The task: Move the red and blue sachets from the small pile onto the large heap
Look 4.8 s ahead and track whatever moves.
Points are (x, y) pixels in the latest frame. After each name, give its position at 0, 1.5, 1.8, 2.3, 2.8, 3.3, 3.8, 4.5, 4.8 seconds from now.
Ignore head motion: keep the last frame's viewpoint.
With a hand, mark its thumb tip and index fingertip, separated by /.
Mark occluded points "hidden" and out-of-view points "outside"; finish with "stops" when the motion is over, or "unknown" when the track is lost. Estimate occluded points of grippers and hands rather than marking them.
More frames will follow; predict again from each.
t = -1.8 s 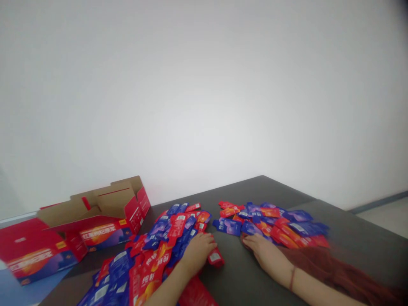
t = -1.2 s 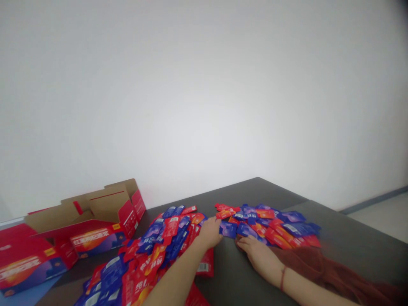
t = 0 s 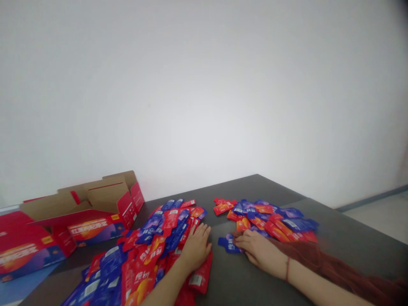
brown cloth: (326, 268) (310, 265) (322, 268) (316, 269) (314, 265) (328, 268) (313, 265) (318, 265) (311, 267)
blue sachet: (231, 244) (221, 255) (231, 248) (238, 244) (236, 243) (235, 248) (230, 251) (232, 253) (236, 248)
left hand: (211, 245)/(213, 231) (213, 250)/(223, 250) (215, 251)/(223, 245) (216, 249)/(224, 244) (215, 251)/(222, 230) (214, 251)/(223, 231) (222, 255)/(225, 246) (224, 259)/(225, 233) (224, 260)/(226, 232)
right hand: (244, 251)/(231, 248) (224, 260)/(219, 264) (240, 263)/(235, 259) (229, 265)/(217, 261) (232, 257)/(224, 258) (250, 241)/(243, 241) (244, 247)/(235, 241) (244, 245)/(236, 244) (230, 256)/(223, 256)

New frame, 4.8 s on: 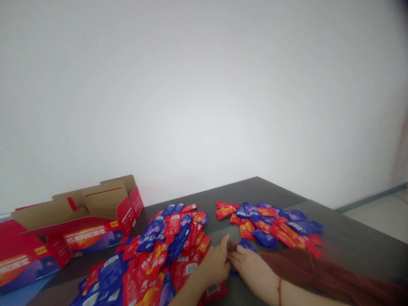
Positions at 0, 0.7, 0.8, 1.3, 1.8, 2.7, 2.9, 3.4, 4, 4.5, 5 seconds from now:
brown cloth: (320, 273) (345, 278) (352, 281) (354, 287) (353, 277) (325, 275) (332, 276) (360, 283) (328, 276) (331, 273) (336, 279)
blue sachet: (242, 254) (238, 263) (241, 262) (242, 257) (238, 256) (234, 261) (237, 263) (243, 250) (245, 249) (242, 264) (248, 253)
left hand: (229, 267)/(230, 237) (227, 266)/(231, 243) (227, 266)/(231, 243) (226, 264)/(231, 248) (231, 270)/(233, 253) (234, 280)/(232, 240) (233, 283)/(233, 244) (226, 252)/(228, 257) (224, 255)/(226, 260) (227, 265)/(231, 261) (226, 262)/(231, 260)
right hand: (236, 263)/(228, 263) (253, 264)/(242, 263) (261, 264)/(251, 264) (242, 279)/(234, 281) (252, 243)/(248, 247) (236, 267)/(232, 265) (251, 273)/(244, 261) (257, 228)/(252, 230) (238, 269)/(229, 263) (255, 263)/(245, 256) (241, 282)/(230, 273)

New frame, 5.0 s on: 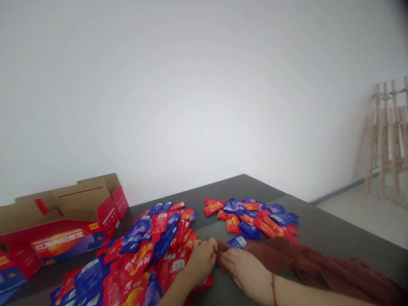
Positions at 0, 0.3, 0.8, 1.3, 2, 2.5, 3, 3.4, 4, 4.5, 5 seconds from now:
brown cloth: (306, 262) (314, 258) (322, 263) (318, 258) (324, 262) (318, 258) (326, 262) (322, 263) (320, 261) (303, 253) (299, 252)
blue sachet: (233, 247) (229, 252) (233, 250) (224, 244) (200, 246) (193, 259) (188, 245) (193, 245) stops
blue sachet: (249, 230) (249, 230) (249, 230) (246, 229) (244, 224) (244, 227) (245, 228) (234, 270) (233, 254) (222, 235) (223, 234)
left hand: (212, 257)/(217, 254) (213, 256)/(221, 243) (211, 255)/(217, 244) (247, 273)/(241, 245) (214, 259)/(211, 241) (214, 277)/(205, 256) (198, 266)/(197, 249) (218, 280)/(231, 251) (221, 261)/(225, 254) (216, 238)/(217, 236) (212, 235)/(216, 238)
right hand: (226, 274)/(216, 266) (251, 254)/(240, 245) (245, 248)/(240, 251) (252, 237)/(245, 231) (247, 231)/(244, 228) (249, 228)/(247, 228) (251, 226)/(247, 227) (247, 285)/(246, 289) (248, 248)/(239, 248) (223, 227)/(220, 229) (233, 234)/(229, 227)

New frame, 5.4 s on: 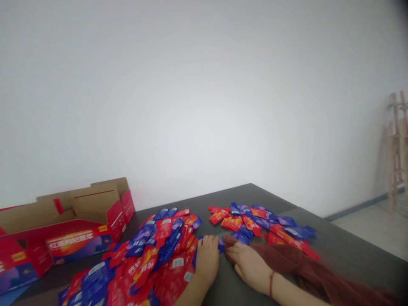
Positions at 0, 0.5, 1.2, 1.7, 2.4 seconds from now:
left hand: (215, 248)/(218, 241) (211, 247)/(216, 233) (220, 251)/(224, 246) (218, 252)/(222, 246) (217, 257)/(225, 238)
right hand: (236, 264)/(225, 258) (233, 264)/(218, 253) (243, 239)/(239, 242) (234, 245)/(228, 238) (242, 243)/(231, 235)

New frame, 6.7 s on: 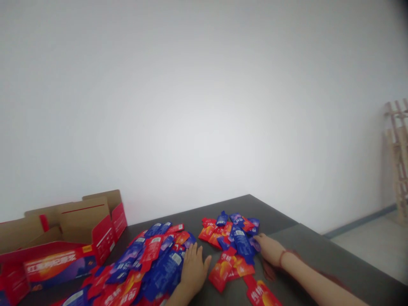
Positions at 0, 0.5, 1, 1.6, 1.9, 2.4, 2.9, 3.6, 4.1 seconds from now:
brown cloth: (303, 270) hidden hidden (322, 296) (327, 287) outside (294, 304) (285, 262) (279, 234)
blue sachet: (177, 274) hidden hidden (193, 280) stops
red sachet: (262, 295) (262, 295) (262, 295) (262, 295) (262, 295) (262, 295) outside outside (250, 305)
left hand: (208, 257)/(202, 248) (220, 218)/(210, 217) (235, 239)/(232, 232) (232, 282)/(223, 259) (217, 293)/(210, 269) outside (230, 298)/(227, 289) outside/(254, 294) outside/(231, 289)

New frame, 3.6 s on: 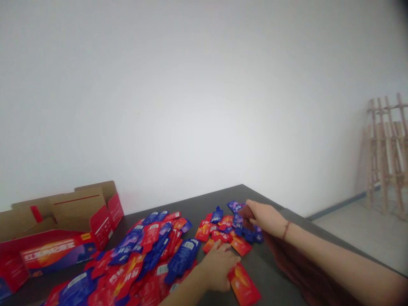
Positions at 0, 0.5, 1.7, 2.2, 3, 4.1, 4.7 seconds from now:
brown cloth: (271, 238) (267, 215) (274, 250) (282, 244) (283, 243) (281, 248) (275, 252)
red sachet: (242, 284) (241, 267) (216, 269) (227, 268) (227, 272) (223, 272) (216, 275)
left hand: (232, 288)/(243, 265) (225, 288)/(224, 263) (223, 281)/(231, 273) (235, 290)/(232, 268) (232, 286)/(231, 271) (222, 272)/(226, 257) (217, 273)/(222, 271)

